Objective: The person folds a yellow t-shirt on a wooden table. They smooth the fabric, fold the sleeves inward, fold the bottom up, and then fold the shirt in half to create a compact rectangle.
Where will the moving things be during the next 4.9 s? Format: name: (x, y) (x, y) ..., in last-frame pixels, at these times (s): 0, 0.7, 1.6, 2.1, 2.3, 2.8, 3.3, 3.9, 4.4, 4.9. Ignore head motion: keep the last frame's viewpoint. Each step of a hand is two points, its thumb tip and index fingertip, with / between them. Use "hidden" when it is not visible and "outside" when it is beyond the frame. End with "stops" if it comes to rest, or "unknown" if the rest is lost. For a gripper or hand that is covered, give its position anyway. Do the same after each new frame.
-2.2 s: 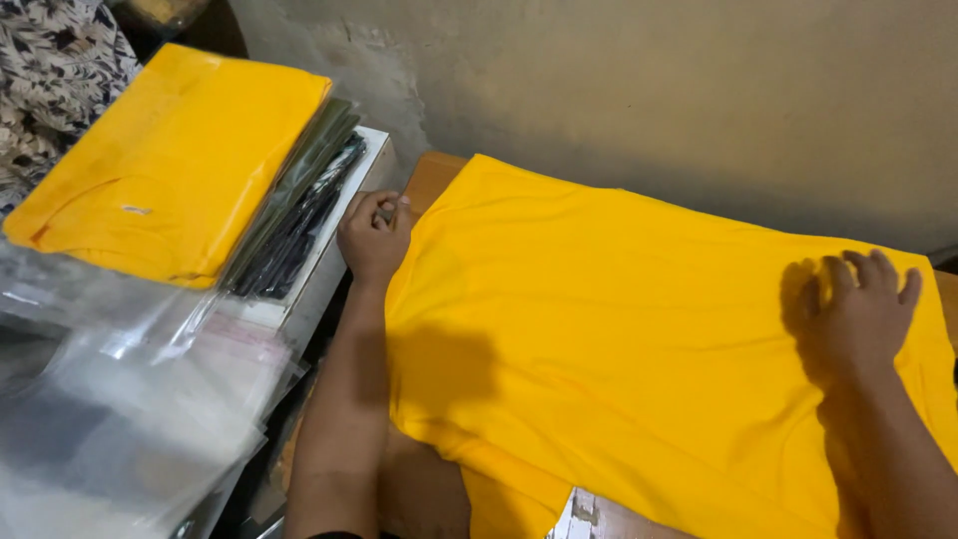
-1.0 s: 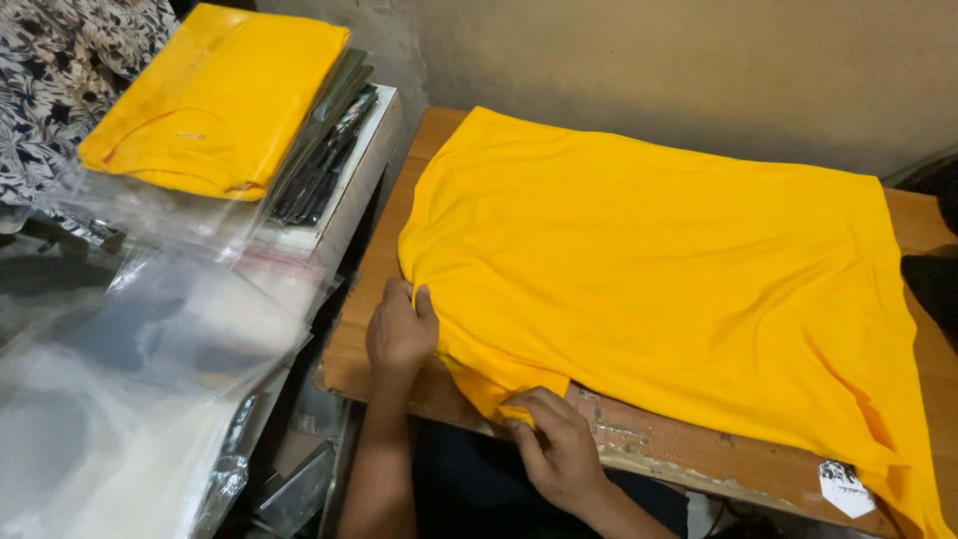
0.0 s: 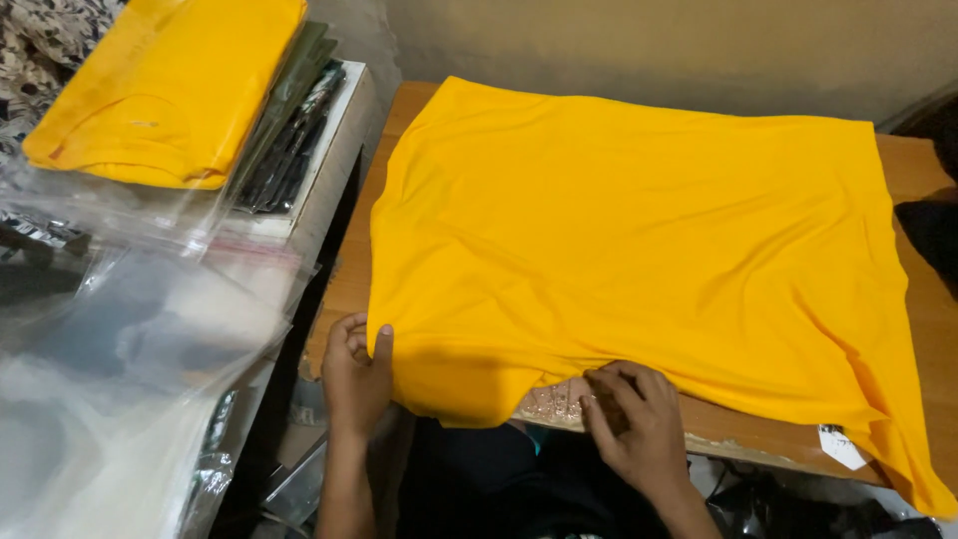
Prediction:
yellow t-shirt: (629, 255) (630, 250) (643, 275) (640, 278) (640, 284) (639, 290) (642, 289) (624, 292) (627, 287) (630, 283)
left hand: (386, 328)/(368, 317) (557, 387)/(555, 375) (517, 427)/(514, 424) (479, 422)/(466, 418) (395, 365)/(366, 359) (362, 377)/(364, 388) (401, 360)/(367, 347) (450, 207)/(437, 189) (436, 201)/(411, 175) (475, 245)/(464, 207)
right hand: (585, 399)/(589, 373) (929, 442)/(954, 459) (945, 438)/outside outside (957, 467)/outside outside outside (872, 283)/(889, 297) (916, 266)/(941, 277) (935, 276)/(925, 272)

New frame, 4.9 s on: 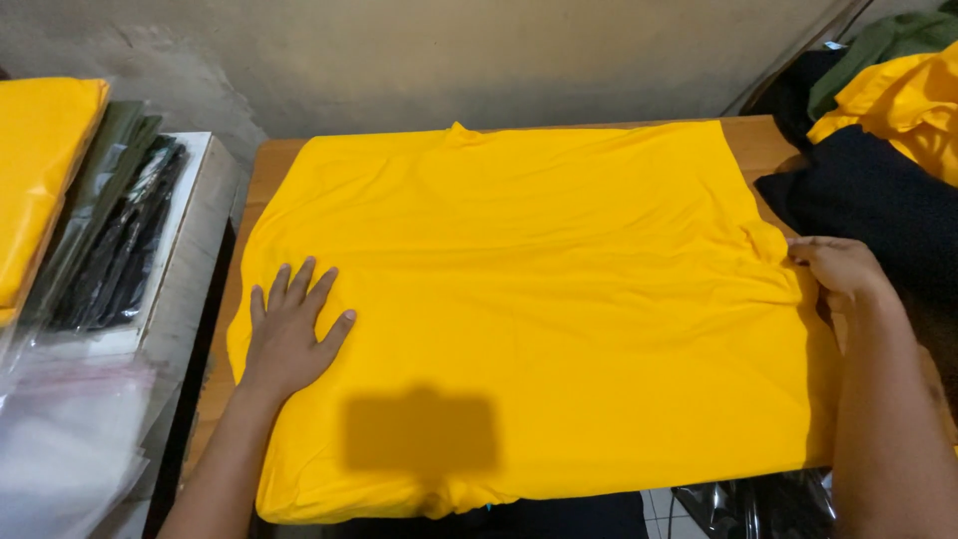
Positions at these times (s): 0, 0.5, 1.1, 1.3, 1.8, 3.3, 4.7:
yellow t-shirt: (524, 314) (520, 309) (522, 290) (515, 277) (521, 271) (517, 266) (509, 294)
left hand: (349, 314)/(334, 273) (343, 219)/(323, 194) (337, 185)/(311, 179) (332, 164)/(302, 159) (449, 125)/(463, 118) (358, 143)/(349, 126) (344, 212)/(325, 186)
right hand: (793, 247)/(784, 244) (811, 232)/(792, 229) (774, 186)/(771, 206) (741, 145)/(749, 173) (723, 121)/(733, 126) (624, 122)/(659, 104) (773, 223)/(783, 235)

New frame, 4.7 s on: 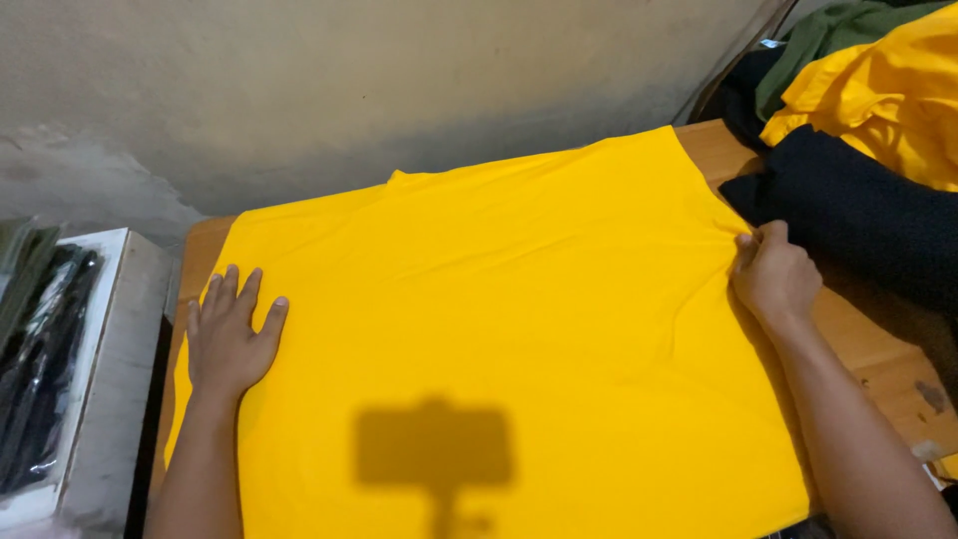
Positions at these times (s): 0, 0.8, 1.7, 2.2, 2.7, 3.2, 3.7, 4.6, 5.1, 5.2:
yellow t-shirt: (479, 356) (500, 373) (506, 375) (507, 374) (517, 388) (519, 383) (523, 384) (518, 403) (498, 383) (499, 358)
left hand: (281, 299)/(258, 268) (277, 435)/(236, 385) outside outside outside outside outside outside outside/(169, 519) (152, 484)/(171, 465)
right hand: (742, 236)/(754, 246) (766, 249)/(789, 260) unknown

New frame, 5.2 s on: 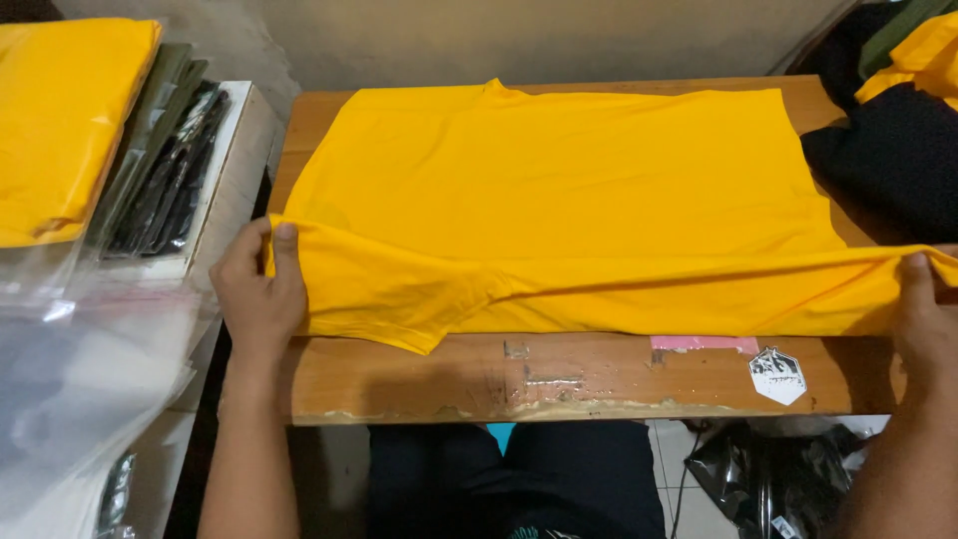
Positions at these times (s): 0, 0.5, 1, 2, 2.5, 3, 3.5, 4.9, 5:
yellow t-shirt: (561, 219) (565, 198) (553, 202) (563, 202) (560, 205) (560, 206) (551, 198) (562, 207) (562, 207)
left hand: (288, 229)/(295, 231) (343, 160)/(337, 158) (295, 285)/(274, 256) (432, 236)/(425, 214) (463, 255)/(451, 218) (284, 308)/(265, 288) (256, 297)/(255, 285) (298, 279)/(273, 265) (307, 257)/(283, 251)
right hand: (918, 258)/(924, 251) (831, 205)/(849, 200) (805, 245)/(854, 225) (832, 219)/(875, 207) (852, 317)/(864, 315) (849, 308)/(856, 307) (865, 262)/(869, 255) (847, 215)/(853, 228) (820, 202)/(832, 217)

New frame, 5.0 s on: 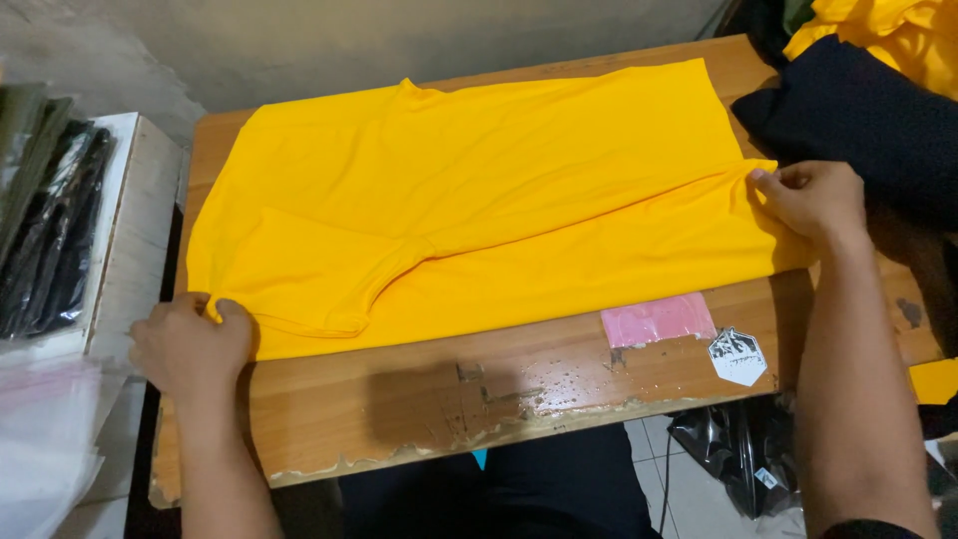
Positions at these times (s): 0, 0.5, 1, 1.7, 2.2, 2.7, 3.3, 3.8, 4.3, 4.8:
yellow t-shirt: (494, 213) (484, 207) (479, 204) (477, 198) (471, 199) (505, 196) (470, 209) (453, 210) (430, 208) (435, 202)
left hand: (220, 307)/(194, 303) (410, 240)/(396, 223) (437, 200)/(438, 202) (495, 224)/(498, 216) (537, 265)/(545, 231) (463, 358)/(457, 309) (263, 361)/(231, 350) (293, 344)/(253, 323) (282, 342)/(244, 321) (270, 341)/(229, 319)
right hand: (757, 171)/(770, 185) (770, 142)/(762, 149) (793, 124)/(790, 130) (696, 147)/(703, 131) (646, 154)/(685, 136) (675, 145)/(709, 124) (600, 188)/(602, 174) (381, 337)/(362, 313) (312, 214)/(304, 178) (327, 132)/(347, 131)

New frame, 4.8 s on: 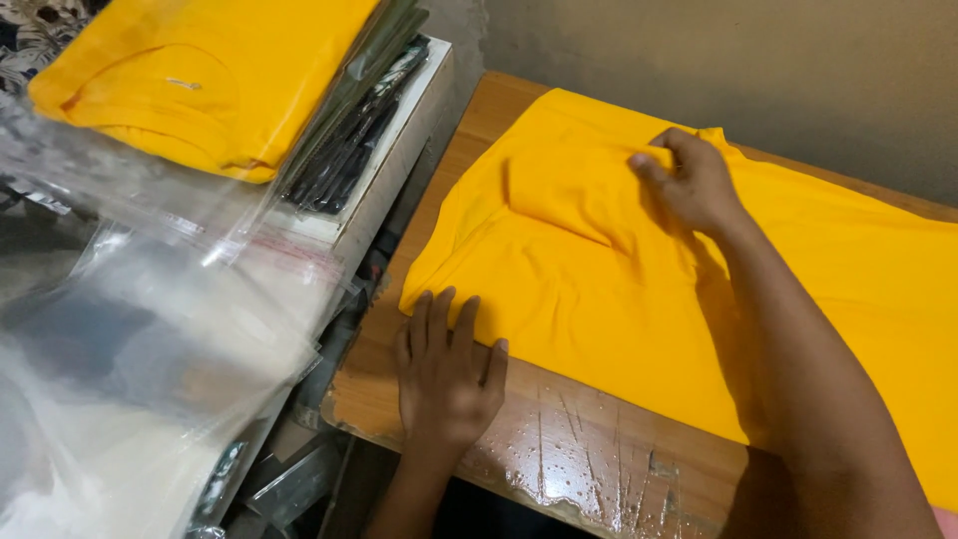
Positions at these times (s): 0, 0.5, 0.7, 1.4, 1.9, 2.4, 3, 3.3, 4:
left hand: (502, 344)/(473, 301) (475, 300)/(451, 270) (465, 259)/(454, 235) (457, 237)/(446, 247) (456, 246)/(450, 251) (521, 205)/(518, 192) (516, 202)/(507, 198) (513, 200)/(506, 202) (512, 191)/(504, 197)
right hand: (632, 160)/(646, 167) (640, 160)/(657, 156) (587, 152)/(591, 128) (628, 106)/(638, 109) (731, 88)/(737, 89) (699, 187)/(707, 194) (739, 245)/(742, 242) (718, 276)/(719, 269) (825, 299)/(838, 300)

